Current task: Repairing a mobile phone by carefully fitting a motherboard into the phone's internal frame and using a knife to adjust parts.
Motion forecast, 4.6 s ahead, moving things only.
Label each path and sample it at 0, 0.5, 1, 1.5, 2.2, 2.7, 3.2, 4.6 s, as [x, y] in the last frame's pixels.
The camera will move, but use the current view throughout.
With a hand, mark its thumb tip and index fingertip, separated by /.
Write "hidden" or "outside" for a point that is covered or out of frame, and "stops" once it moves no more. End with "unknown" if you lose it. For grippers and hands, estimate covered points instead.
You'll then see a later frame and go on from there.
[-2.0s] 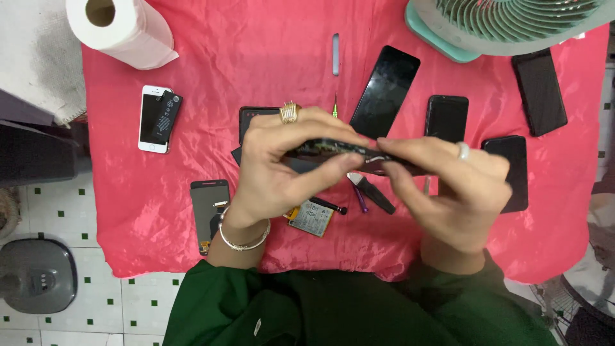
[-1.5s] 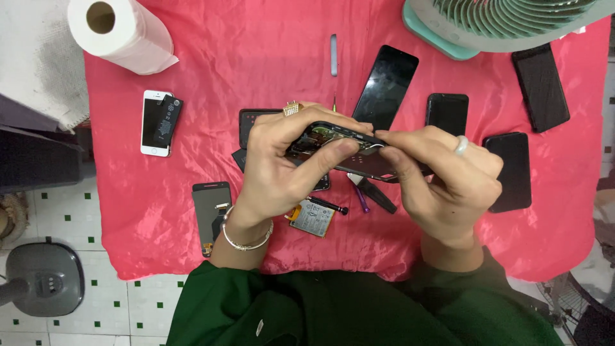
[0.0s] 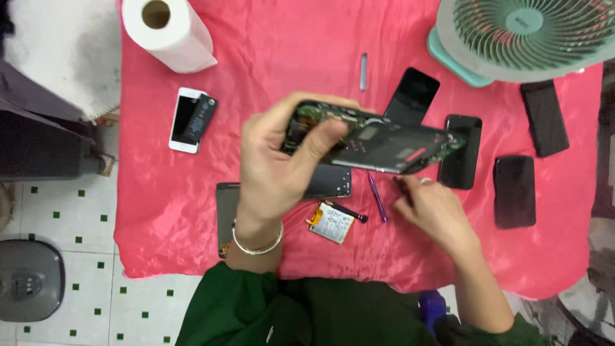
black phone internal frame: [375, 141] [402, 172] [422, 157] [427, 143] [418, 132] [419, 131] [422, 125] [436, 175]
green motherboard with copper shields: [317, 125] [331, 162] hidden hidden hidden hidden hidden [369, 160]
black-handled knife: [404, 189] [545, 180] [436, 187] [440, 193] [416, 183] [413, 179] [412, 175] [406, 207]
left hand: [344, 121]/[351, 110] [363, 160]/[368, 143] [401, 185]/[398, 156] [407, 183]/[407, 162] [398, 169]/[397, 152] [404, 166]/[401, 149] [410, 152]/[405, 139] [400, 158]/[405, 144]
right hand: [404, 200]/[407, 186] [559, 202]/[579, 174] [465, 207]/[466, 192] [462, 211]/[465, 206] [434, 207]/[436, 196] [425, 208]/[434, 192] [413, 208]/[430, 186] [396, 192]/[391, 171]

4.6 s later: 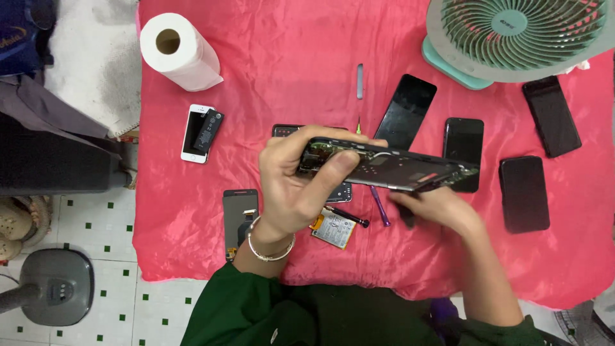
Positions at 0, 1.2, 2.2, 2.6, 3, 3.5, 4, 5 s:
black phone internal frame: [388, 167] [431, 109] [423, 111] [399, 137] [393, 146] [386, 126] [380, 147] [374, 154]
green motherboard with copper shields: [327, 156] hidden [357, 128] [358, 131] [359, 131] [376, 88] [385, 110] [385, 121]
black-handled knife: [405, 210] [411, 193] stops
left hand: [352, 152]/[361, 141] [389, 129]/[399, 115] [384, 118]/[390, 106] [380, 119]/[388, 114] [382, 121]/[388, 116] [388, 123]/[339, 51] [372, 136]/[387, 108] [368, 146]/[375, 131]
right hand: [392, 195]/[388, 174] [396, 137]/[522, 61] [422, 121]/[474, 76] [404, 120]/[405, 119] [408, 121]/[412, 119] [420, 100]/[421, 96] [377, 131]/[396, 77] [390, 126]/[398, 95]

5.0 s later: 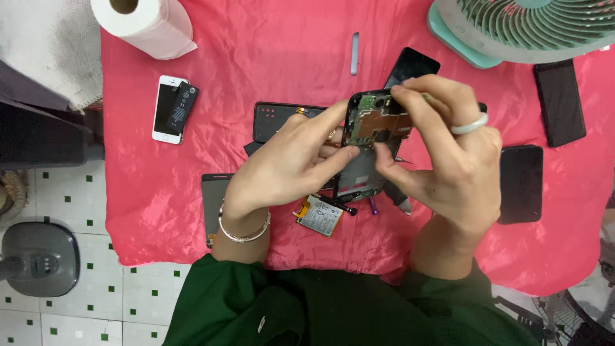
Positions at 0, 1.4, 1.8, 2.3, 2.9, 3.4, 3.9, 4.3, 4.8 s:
black phone internal frame: [365, 159] [377, 146] [369, 153] [366, 154] [363, 156] [360, 150] [362, 150] [364, 152] [366, 154]
green motherboard with copper shields: [380, 119] [375, 98] [362, 108] [353, 114] [353, 115] [350, 111] [349, 111] [349, 114] [351, 117]
left hand: [358, 148]/[367, 131] [360, 129]/[369, 82] [362, 142]/[349, 79] [353, 132]/[335, 80] [355, 132]/[338, 79] [352, 127]/[339, 75] [353, 127]/[340, 75] [350, 126]/[339, 78] [349, 130]/[339, 82]
right hand: [385, 124]/[397, 89] [403, 143]/[416, 89] [390, 146]/[397, 97] [384, 148]/[396, 92] [384, 155]/[399, 96] [382, 139]/[400, 89] [381, 140]/[396, 93] [380, 143]/[396, 97] [381, 142]/[398, 99]

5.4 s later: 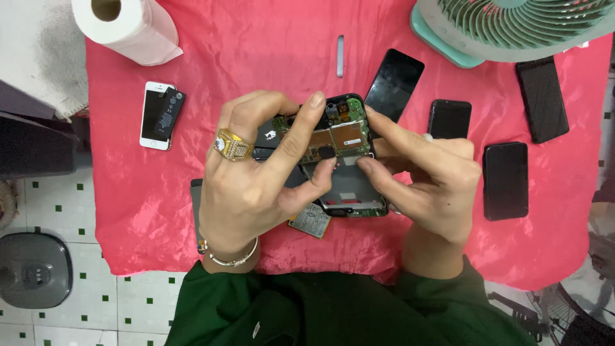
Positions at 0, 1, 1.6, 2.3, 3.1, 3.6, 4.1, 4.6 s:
green motherboard with copper shields: [329, 133] [325, 131] [328, 129] [324, 130] [350, 143] [349, 137] [340, 132] [339, 134]
left hand: [329, 143]/[320, 98] [329, 145]/[312, 93] [323, 141]/[312, 94] [322, 143]/[308, 96] [341, 156]/[328, 121] [340, 150]/[320, 105] [332, 146]/[318, 106] [334, 151]/[316, 111]
right hand: [361, 152]/[375, 114] [358, 154]/[377, 116] [363, 143]/[378, 106] [355, 152]/[367, 112] [377, 142]/[379, 119] [380, 136]/[377, 102] [373, 134]/[374, 110] [379, 127]/[366, 109]

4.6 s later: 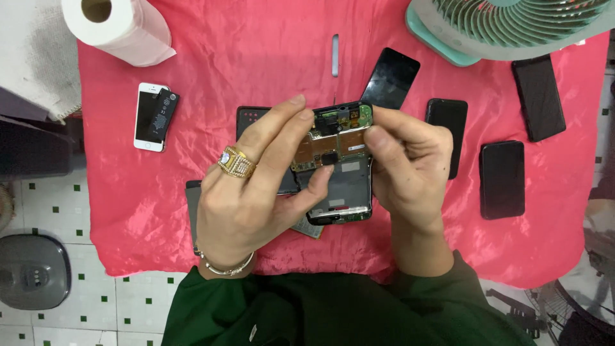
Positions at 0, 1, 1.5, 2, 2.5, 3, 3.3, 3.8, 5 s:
black phone internal frame: [341, 171] [339, 172] [344, 167] [350, 165] [349, 156] [349, 154] [349, 171] [354, 166] [355, 173]
green motherboard with copper shields: [332, 137] [338, 132] [345, 154] [359, 151] [358, 127] [358, 114] [356, 123] [360, 129] hidden
left hand: [327, 155]/[308, 115] [293, 147]/[295, 104] [308, 175]/[299, 143] [311, 175]/[306, 140] [322, 152]/[307, 152] [323, 134]/[319, 132] [320, 141]/[317, 132] [334, 155]/[318, 159] [328, 182]/[332, 167]
right hand: [373, 130]/[360, 111] [382, 129]/[380, 107] [385, 142]/[371, 121] [401, 143]/[394, 119] [397, 125]/[388, 96] [401, 125]/[400, 94] [403, 171]/[404, 102] [390, 140]/[392, 113] [390, 189]/[393, 163]

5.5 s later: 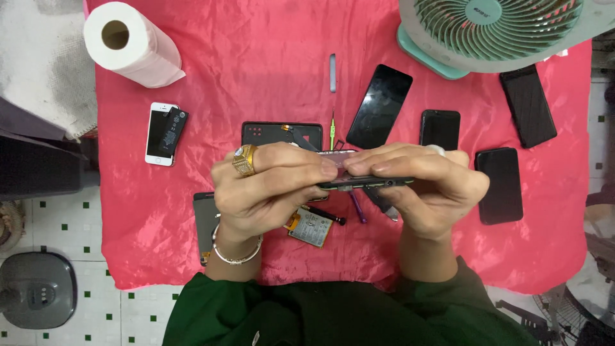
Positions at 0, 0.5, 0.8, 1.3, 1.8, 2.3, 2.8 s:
black phone internal frame: [346, 173] [343, 178] [344, 181] [359, 183] [357, 166] [340, 172] [350, 206]
green motherboard with copper shields: hidden hidden hidden hidden [361, 161] [350, 167] [356, 173]
left hand: [323, 184]/[326, 174] [322, 192]/[325, 182] [319, 200]/[325, 186] [328, 188]/[328, 175] [328, 163]/[328, 150] [342, 178]/[332, 148] [340, 176]/[333, 150]
right hand: [378, 188]/[376, 168] [381, 198]/[376, 181] [381, 206]/[375, 188] [389, 183]/[377, 173] [384, 159]/[382, 143] [373, 163]/[374, 147] [382, 154]/[381, 137]

